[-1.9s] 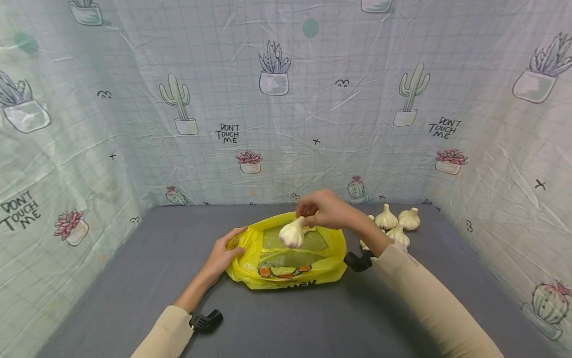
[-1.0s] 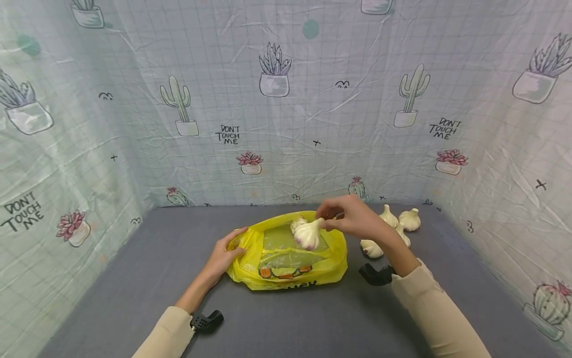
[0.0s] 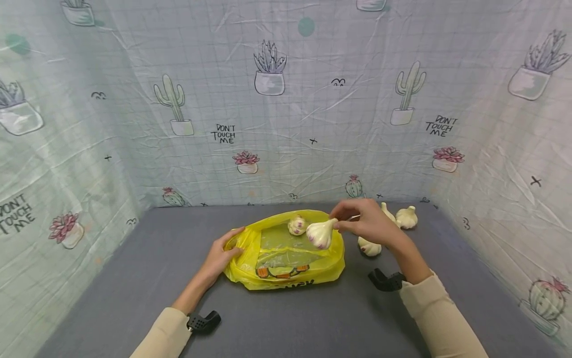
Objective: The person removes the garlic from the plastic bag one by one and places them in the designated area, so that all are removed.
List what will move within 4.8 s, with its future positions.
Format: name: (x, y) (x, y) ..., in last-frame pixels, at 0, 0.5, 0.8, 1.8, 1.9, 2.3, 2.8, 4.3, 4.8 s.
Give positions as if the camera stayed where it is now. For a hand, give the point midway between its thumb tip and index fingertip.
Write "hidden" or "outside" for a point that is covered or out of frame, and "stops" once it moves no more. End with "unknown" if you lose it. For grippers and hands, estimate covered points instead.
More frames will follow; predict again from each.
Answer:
white garlic bulb with purple streaks: (320, 235) (324, 231) (326, 229) (343, 219) (344, 219) (349, 216) (356, 213) (369, 209) (375, 208)
right hand: (330, 225) (334, 223) (336, 221) (354, 211) (355, 210) (361, 208) (367, 205) (381, 201) (387, 201)

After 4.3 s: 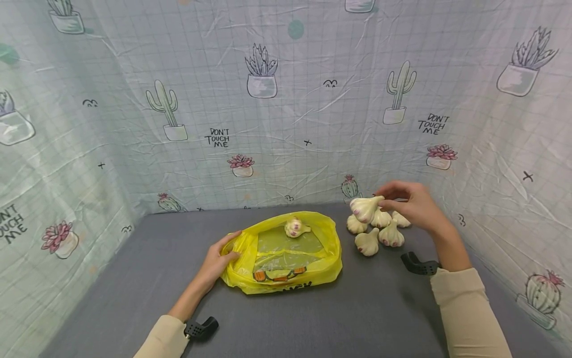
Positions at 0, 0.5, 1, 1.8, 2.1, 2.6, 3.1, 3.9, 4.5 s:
white garlic bulb with purple streaks: (364, 209) (370, 207) (381, 205) (399, 206) (406, 208) (416, 213) (418, 222) (418, 230) (416, 233)
right hand: (376, 201) (382, 200) (395, 197) (413, 197) (420, 199) (425, 203) (425, 211) (422, 219) (420, 222)

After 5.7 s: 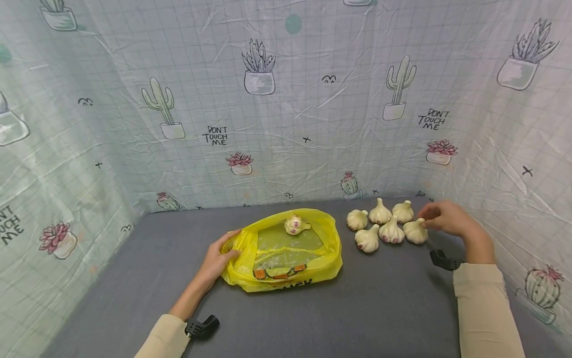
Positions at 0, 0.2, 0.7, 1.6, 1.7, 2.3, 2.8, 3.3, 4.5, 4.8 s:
right hand: (419, 223) (419, 222) (419, 223) (418, 222) (419, 222) (419, 217) (409, 210) (399, 206) (381, 197) (375, 198)

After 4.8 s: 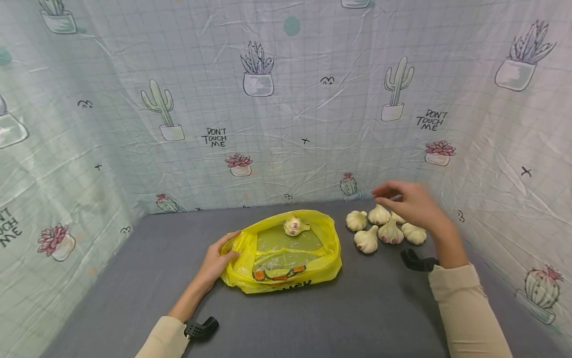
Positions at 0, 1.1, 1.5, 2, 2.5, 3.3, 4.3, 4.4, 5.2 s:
white garlic bulb with purple streaks: (293, 227) (293, 227) (293, 227) (293, 227) (293, 227) (287, 230) (282, 232) stops
right hand: (373, 198) (333, 209) (315, 212) (298, 217) (291, 225) (283, 231) (284, 241) stops

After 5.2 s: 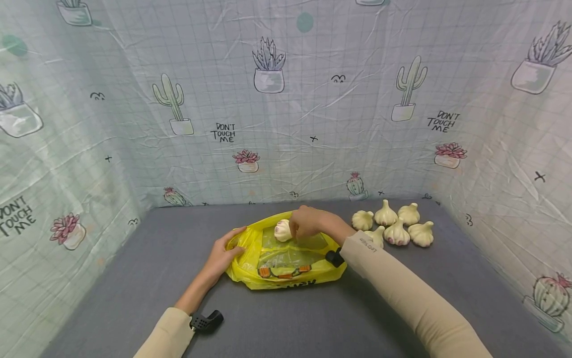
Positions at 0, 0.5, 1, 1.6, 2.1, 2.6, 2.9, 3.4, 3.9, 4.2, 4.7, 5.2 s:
white garlic bulb with purple streaks: (284, 231) (283, 236) (288, 239) (288, 237) (288, 235) (291, 233) (292, 232) (297, 235) (302, 237) (306, 239) (315, 234) (327, 227)
right hand: (292, 239) (290, 230) (291, 226) (290, 224) (293, 223) (297, 222) (299, 221) (305, 225) (313, 230) (317, 231) (326, 227) (340, 220)

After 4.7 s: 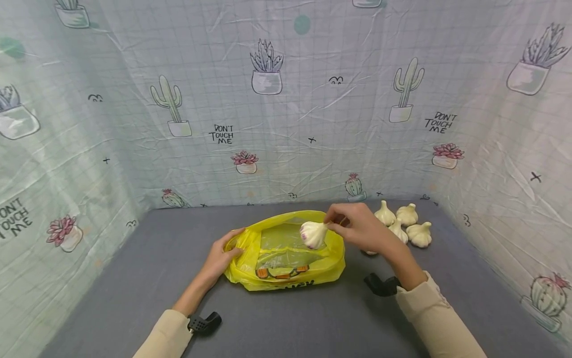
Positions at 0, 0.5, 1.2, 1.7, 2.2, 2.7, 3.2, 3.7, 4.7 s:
white garlic bulb with purple streaks: (313, 235) (326, 228) (353, 219) (366, 219) (377, 228) (382, 239) (382, 250) (380, 256) (385, 261)
right hand: (324, 228) (338, 220) (365, 212) (379, 211) (388, 218) (392, 228) (392, 239) (391, 244) (393, 249)

